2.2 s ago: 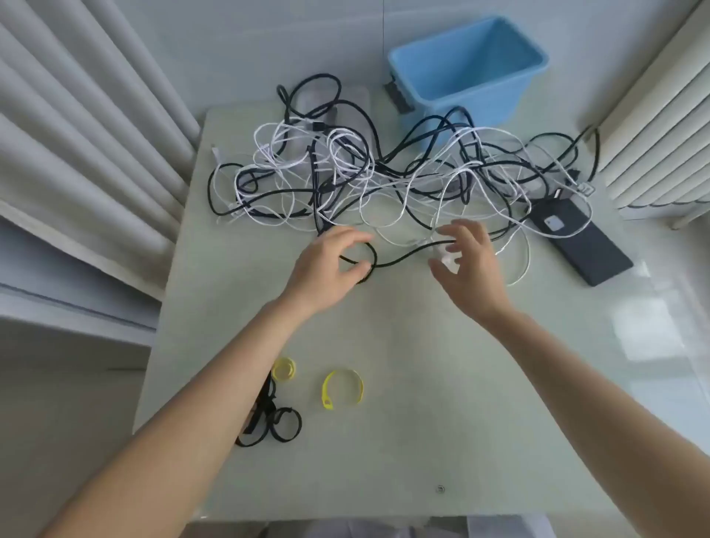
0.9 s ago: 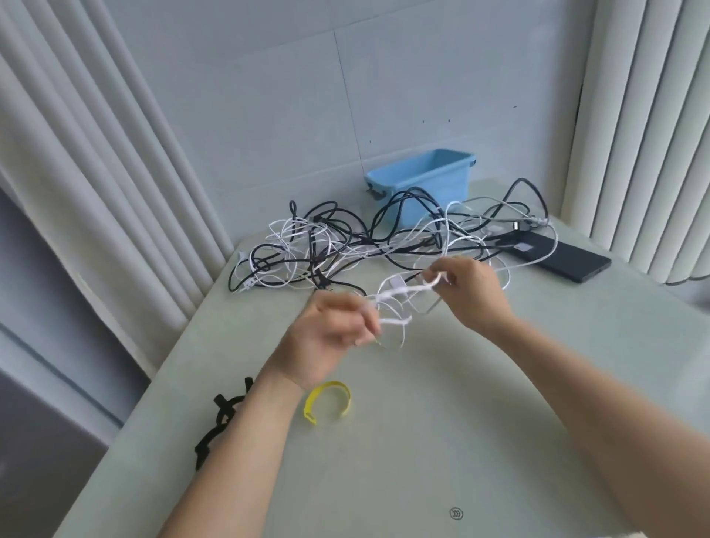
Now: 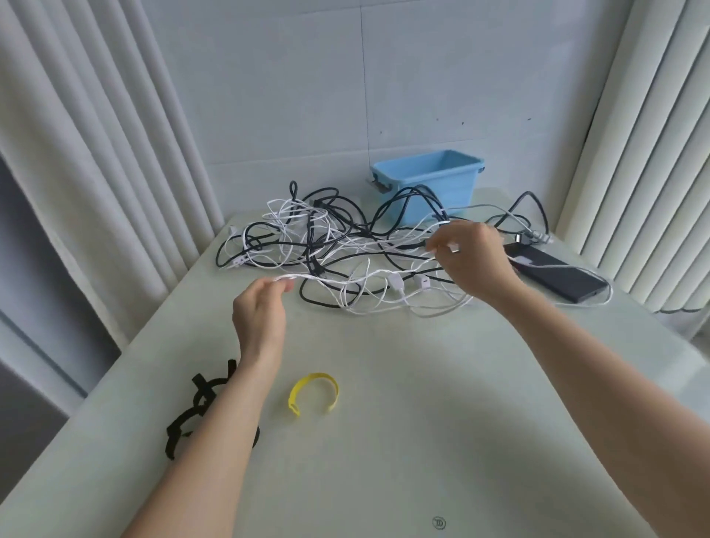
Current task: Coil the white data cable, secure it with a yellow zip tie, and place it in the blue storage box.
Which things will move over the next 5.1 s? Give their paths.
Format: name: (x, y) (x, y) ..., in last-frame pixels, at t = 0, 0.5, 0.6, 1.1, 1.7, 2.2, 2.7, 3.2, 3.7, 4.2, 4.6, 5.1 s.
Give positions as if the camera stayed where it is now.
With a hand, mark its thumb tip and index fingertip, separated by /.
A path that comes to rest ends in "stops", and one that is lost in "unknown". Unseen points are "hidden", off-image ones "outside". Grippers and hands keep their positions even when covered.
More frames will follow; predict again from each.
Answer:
white data cable: (372, 275) (335, 273) (345, 278) (373, 286) (395, 237) (377, 197) (416, 188) (427, 213) (383, 202) (449, 153) (459, 182) (390, 213)
left hand: (282, 284)/(290, 292) (237, 289)/(255, 289) (234, 290)/(251, 292) (245, 284)/(258, 277) (388, 209)/(397, 225) (333, 176)/(350, 180) (386, 244)/(384, 252) (381, 194)/(392, 198) (353, 168)/(359, 188) (366, 216)/(369, 230) (377, 230)/(377, 233) (372, 193)/(360, 201)
right hand: (442, 250)/(425, 251) (396, 262)/(392, 267) (391, 280)/(395, 278) (388, 230)/(393, 215) (412, 87)/(440, 69) (381, 222)/(362, 216) (489, 127)/(490, 109) (460, 156)/(464, 128) (380, 198)/(350, 200) (501, 124)/(497, 121) (503, 143)/(487, 135) (386, 207)/(363, 216)

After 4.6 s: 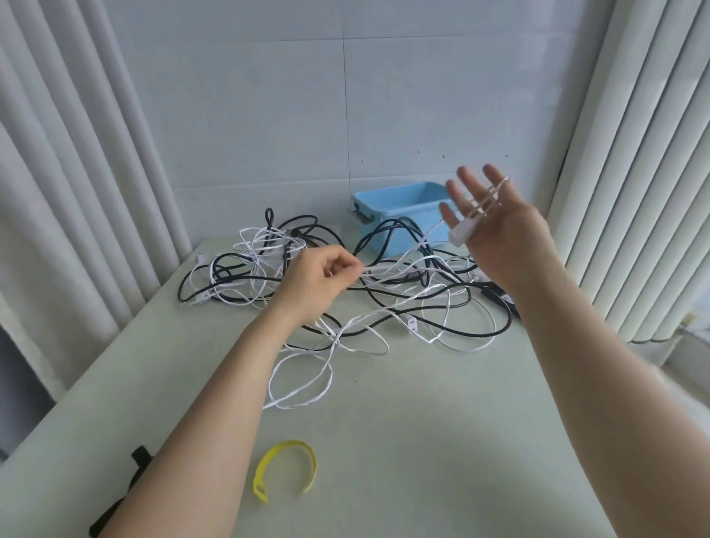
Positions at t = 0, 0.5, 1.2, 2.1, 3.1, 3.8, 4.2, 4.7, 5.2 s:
white data cable: (449, 220) (376, 253) (465, 215) (358, 265) (453, 232) (388, 236) (474, 224) (451, 234) (364, 261)
left hand: (360, 269)/(361, 273) (356, 231)/(343, 239) (333, 256)/(332, 261) (343, 235)/(343, 235) (357, 261)/(369, 265) (322, 247)/(324, 250) (344, 276)/(344, 271) (369, 275)/(376, 279) (329, 226)/(332, 229)
right hand: (494, 181)/(477, 172) (372, 246)/(346, 255) (506, 189)/(503, 181) (363, 237)/(350, 274) (447, 202)/(440, 210) (417, 202)/(412, 219) (505, 196)/(505, 190) (438, 218)/(427, 203) (377, 236)/(362, 263)

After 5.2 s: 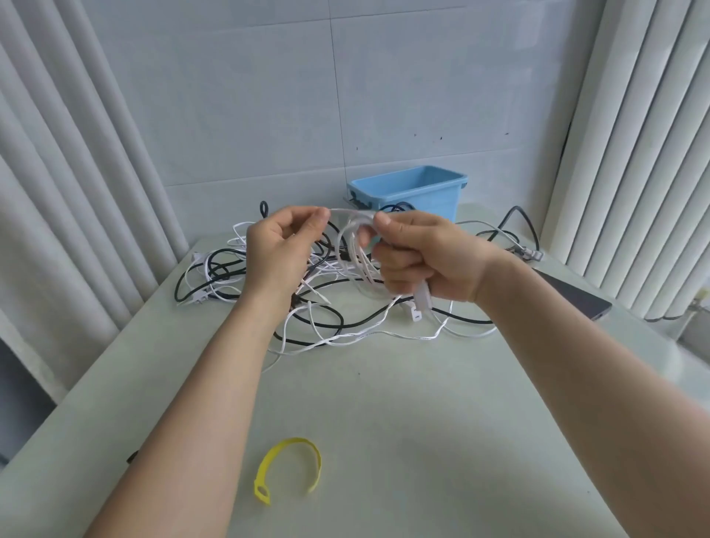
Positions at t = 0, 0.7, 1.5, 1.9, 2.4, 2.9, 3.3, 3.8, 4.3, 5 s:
white data cable: (361, 246) (495, 213) (368, 251) (464, 205) (436, 227) (373, 250) (453, 196) (496, 190) (398, 222) (430, 186)
left hand: (322, 212)/(326, 215) (343, 270)/(347, 272) (340, 234)/(347, 240) (356, 289)/(353, 293) (357, 260)/(364, 264) (337, 235)/(341, 240) (354, 292)/(361, 291) (325, 264)/(333, 272) (341, 228)/(356, 227) (360, 262)/(363, 271)
right hand: (373, 218)/(358, 247) (537, 170)/(525, 169) (381, 202)/(407, 234) (509, 166)/(505, 179) (416, 252)/(419, 239) (373, 215)/(412, 235) (497, 156)/(506, 179) (487, 166)/(497, 166) (383, 233)/(384, 243) (467, 134)/(466, 148)

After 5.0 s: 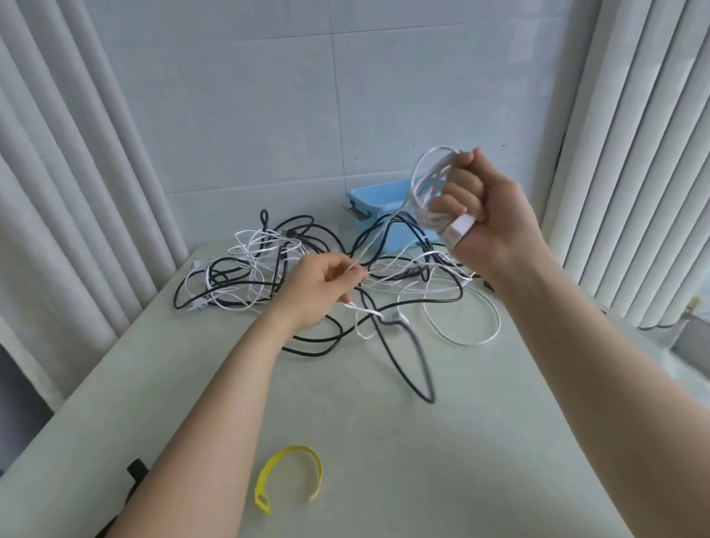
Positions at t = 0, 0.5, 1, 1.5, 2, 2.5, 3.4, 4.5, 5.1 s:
white data cable: (430, 197) (483, 202) (388, 227) (401, 230) (424, 238) (427, 240) (400, 270) (406, 258) (462, 186)
black cable: (383, 336) (383, 336) (383, 336) (368, 338) (358, 283) (322, 275) (375, 306) (344, 353) (344, 353)
left hand: (361, 270)/(364, 279) (353, 289)/(361, 299) (370, 270)/(384, 282) (361, 289)/(381, 304) (340, 295)/(342, 298) (291, 286)/(299, 283) (381, 313)/(377, 306) (332, 272)/(335, 240) (362, 255)/(365, 263)
right hand: (465, 148)/(465, 162) (494, 164)/(499, 167) (374, 247)/(380, 250) (379, 239)/(407, 251) (400, 258)/(425, 260) (411, 262)/(432, 264) (372, 295)/(392, 294) (394, 250)/(401, 270) (464, 156)/(469, 187)

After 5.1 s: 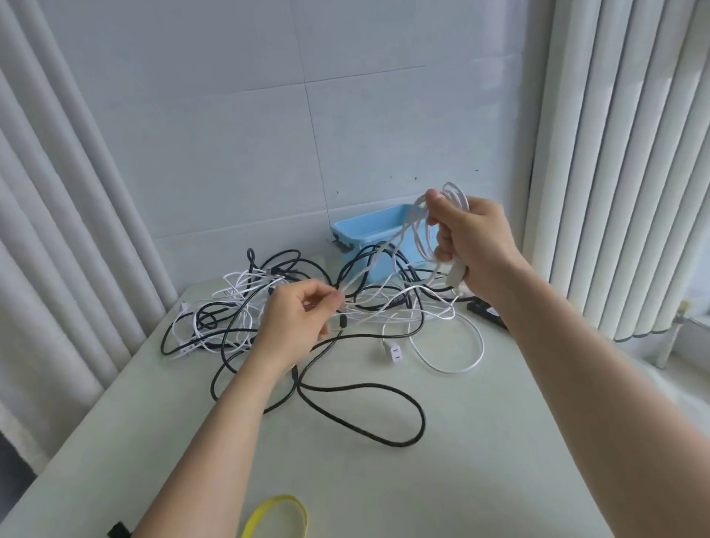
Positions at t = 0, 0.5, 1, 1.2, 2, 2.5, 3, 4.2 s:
white data cable: (427, 222) (392, 252) (376, 272) (388, 267) (414, 258) (351, 321) (465, 252) (360, 272)
left hand: (339, 293)/(342, 301) (320, 301)/(318, 302) (361, 306)/(360, 296) (358, 307)/(351, 305) (343, 328)/(348, 325) (338, 286)/(328, 284) (315, 304)/(314, 315) (296, 277)/(304, 288)
right hand: (427, 195)/(433, 224) (409, 221)/(405, 234) (356, 251)/(342, 270) (378, 226)/(367, 231) (399, 224)/(396, 229) (340, 266)/(358, 306) (504, 222)/(512, 243) (379, 233)/(381, 254)

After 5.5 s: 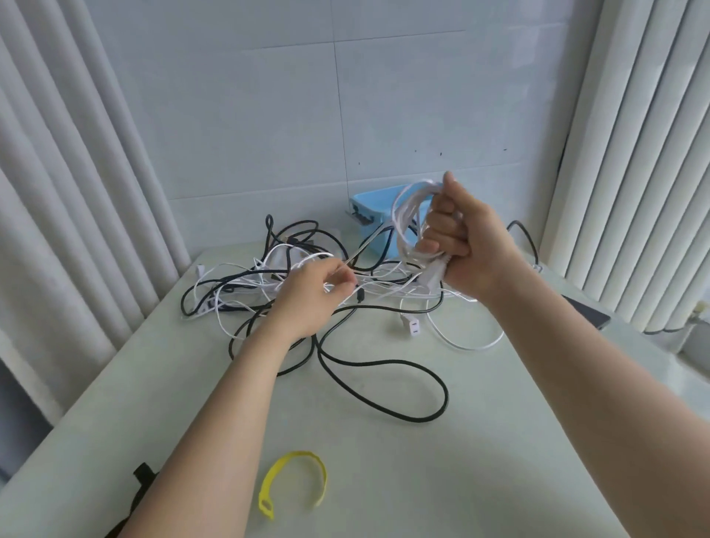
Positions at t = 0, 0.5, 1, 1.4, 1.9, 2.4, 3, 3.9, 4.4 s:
white data cable: (413, 227) (491, 218) (389, 275) (416, 245) (400, 249) (413, 243) (417, 239) (381, 275) (440, 243)
black cable: (348, 364) (348, 364) (348, 364) (348, 364) (348, 364) (348, 364) (348, 364) (378, 291) (302, 332)
left hand: (349, 286)/(353, 287) (353, 276)/(359, 286) (354, 258)/(370, 264) (344, 286)/(352, 272) (349, 273)/(360, 261) (342, 249)/(352, 245) (333, 272)/(346, 249) (355, 287)/(354, 264) (228, 285)/(232, 261)
right hand: (445, 174)/(455, 210) (533, 175)/(530, 190) (379, 261)/(390, 293) (392, 241)/(413, 262) (379, 256)/(392, 270) (391, 252)/(401, 267) (395, 241)/(405, 256) (357, 276)/(372, 299) (419, 248)/(432, 257)

